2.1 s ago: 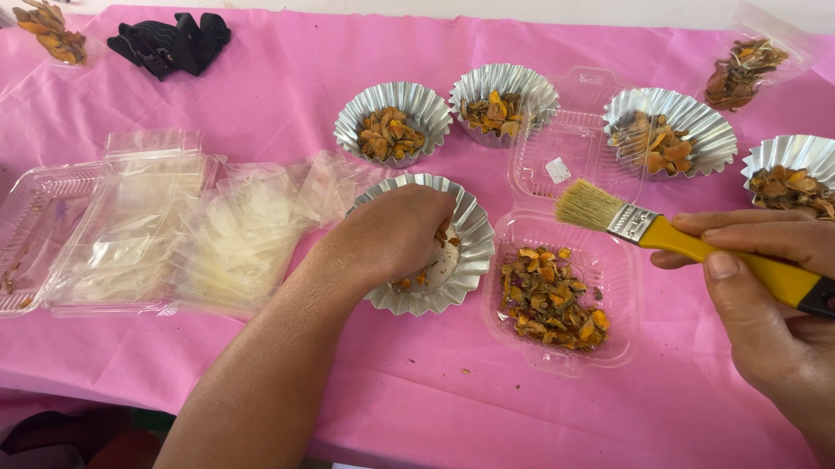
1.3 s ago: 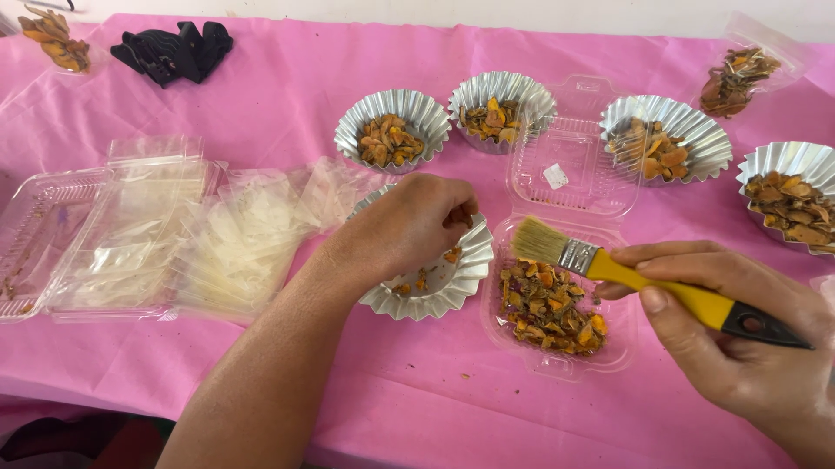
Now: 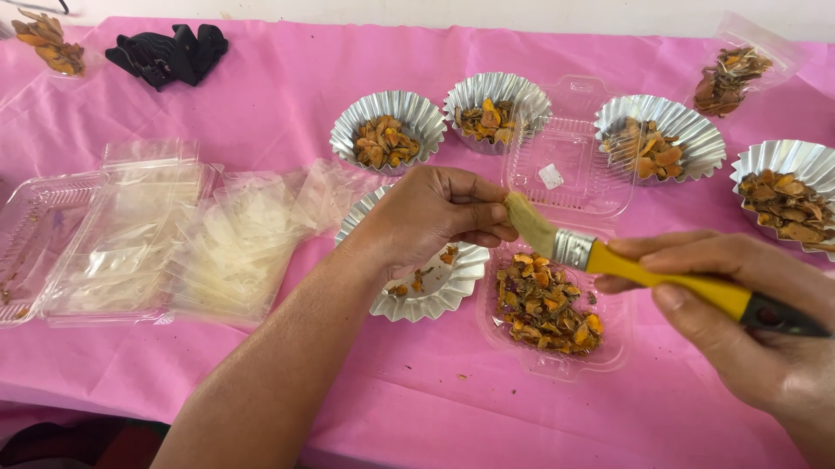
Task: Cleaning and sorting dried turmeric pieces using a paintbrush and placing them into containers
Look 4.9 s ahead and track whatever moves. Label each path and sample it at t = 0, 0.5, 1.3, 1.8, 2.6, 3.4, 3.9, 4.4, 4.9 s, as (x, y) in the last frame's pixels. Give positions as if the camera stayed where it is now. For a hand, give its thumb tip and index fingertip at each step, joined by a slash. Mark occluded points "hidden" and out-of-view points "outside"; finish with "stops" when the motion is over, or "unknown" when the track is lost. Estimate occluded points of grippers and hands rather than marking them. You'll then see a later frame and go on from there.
yellow-handled paintbrush: (652, 275) (651, 279) (623, 281) (686, 249) (693, 240) (684, 246) (647, 271) (592, 293) (630, 257)
long dried turmeric slice: hidden hidden hidden hidden hidden hidden (495, 219) (504, 214) (504, 200)
left hand: (508, 213)/(519, 206) (506, 216)/(518, 206) (506, 214)/(514, 214) (512, 219)/(517, 218) (354, 255)/(378, 259) (389, 231)/(425, 227) (494, 209)/(499, 191) (500, 216)/(511, 186) (500, 199)/(504, 170)
right hand: (661, 291)/(637, 276) (670, 299)/(640, 278) (621, 292)/(599, 283) (706, 257)/(695, 241) (714, 244)/(702, 231) (699, 253)/(686, 239) (661, 302)/(643, 276) (605, 325)/(579, 304) (631, 274)/(615, 259)

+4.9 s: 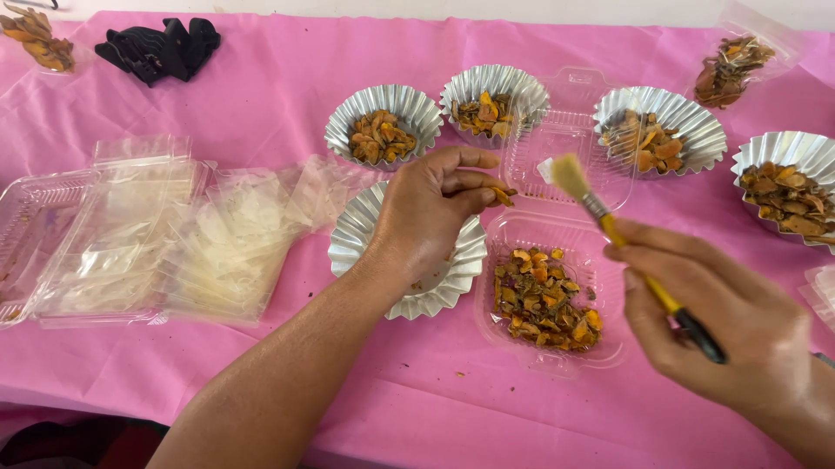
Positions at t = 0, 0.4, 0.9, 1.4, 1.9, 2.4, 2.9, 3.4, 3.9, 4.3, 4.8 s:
yellow-handled paintbrush: (629, 253) (649, 261) (675, 244) (594, 285) (674, 227) (668, 231) (655, 238) (652, 249) (614, 301) (636, 293) (658, 278)
long dried turmeric slice: (501, 195) (512, 195) (501, 175) (505, 179) (515, 189) hidden hidden hidden hidden hidden hidden
orange dried turmeric chip: (445, 250) (445, 250) hidden hidden hidden hidden hidden (458, 224) (504, 205) (509, 210) (514, 216)
left hand: (497, 194)/(501, 165) (497, 195)/(502, 167) (483, 180)/(483, 157) (505, 187)/(495, 162) (509, 187)/(503, 156) (508, 242)/(472, 238) (429, 246)/(435, 262) (435, 226)/(445, 241) (497, 212)/(500, 214) (505, 214)/(509, 216) (509, 224)/(514, 225)
right hand: (630, 270)/(613, 255) (644, 270)/(628, 255) (683, 277)/(673, 248) (614, 335)/(594, 302) (671, 255)/(663, 221) (668, 251)/(657, 233) (662, 256)/(649, 243) (658, 268)/(640, 254) (618, 322)/(597, 307) (643, 299)/(614, 288) (677, 286)/(644, 276)

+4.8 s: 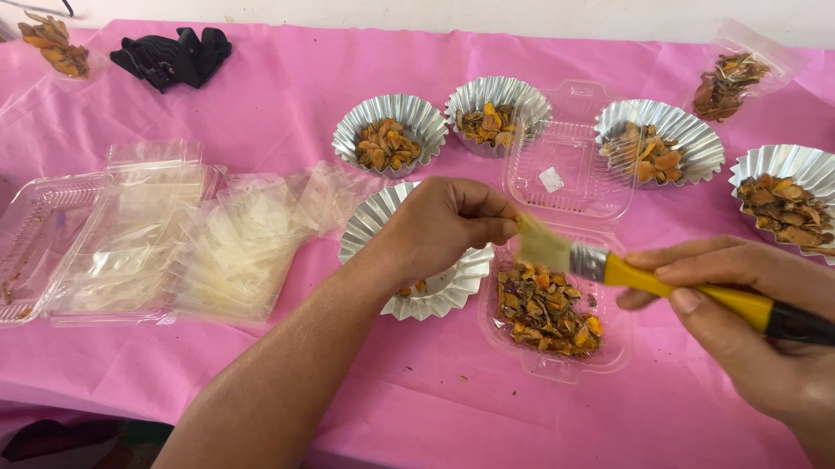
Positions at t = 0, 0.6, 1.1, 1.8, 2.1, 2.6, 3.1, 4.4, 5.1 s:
yellow-handled paintbrush: (659, 283) (682, 279) (695, 235) (684, 241) (684, 241) (651, 269) (666, 272) (684, 245) (673, 249)
orange dried turmeric chip: (519, 221) (523, 224) (541, 275) hidden hidden hidden hidden hidden hidden
small dried turmeric piece: hidden hidden (379, 272) (425, 247) (447, 236) (483, 217) (520, 224) hidden hidden
left hand: (514, 229)/(519, 231) (519, 233)/(526, 230) (539, 270)/(514, 263) (386, 257)/(400, 259) (385, 264)/(399, 261) (471, 219)/(478, 228) (517, 230)/(520, 233) (406, 282)/(417, 271) (402, 282)/(423, 277)
right hand: (678, 290)/(646, 280) (713, 284)/(691, 267) (734, 250)/(714, 225) (728, 254)/(704, 231) (721, 255)/(705, 234) (664, 286)/(638, 271) (675, 279)/(653, 266) (720, 251)/(698, 234) (702, 255)/(690, 245)

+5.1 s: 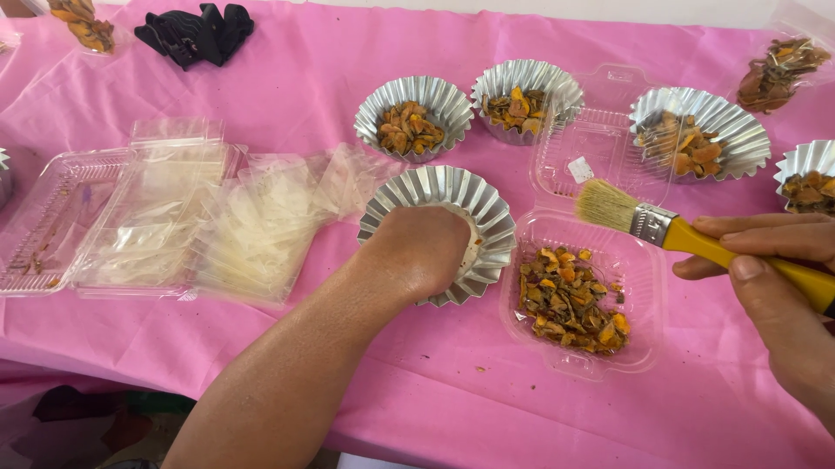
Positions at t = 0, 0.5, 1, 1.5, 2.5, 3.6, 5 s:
yellow-handled paintbrush: (712, 249) (711, 250) (708, 253) (698, 279) (708, 273) (708, 244) (705, 250)
small dried turmeric piece: hidden hidden hidden (490, 213) (539, 207) hidden hidden
left hand: (418, 271)/(440, 267) (400, 257)/(412, 268) (414, 261)/(412, 250) (486, 216)/(498, 220) (537, 218)/(544, 205) (403, 256)/(405, 246) (399, 250)/(415, 251)
right hand: (744, 257)/(732, 245) (745, 258)/(732, 245) (735, 263)/(720, 251) (705, 291)/(675, 276) (718, 294)/(698, 276) (752, 272)/(730, 244) (743, 273)/(725, 258)

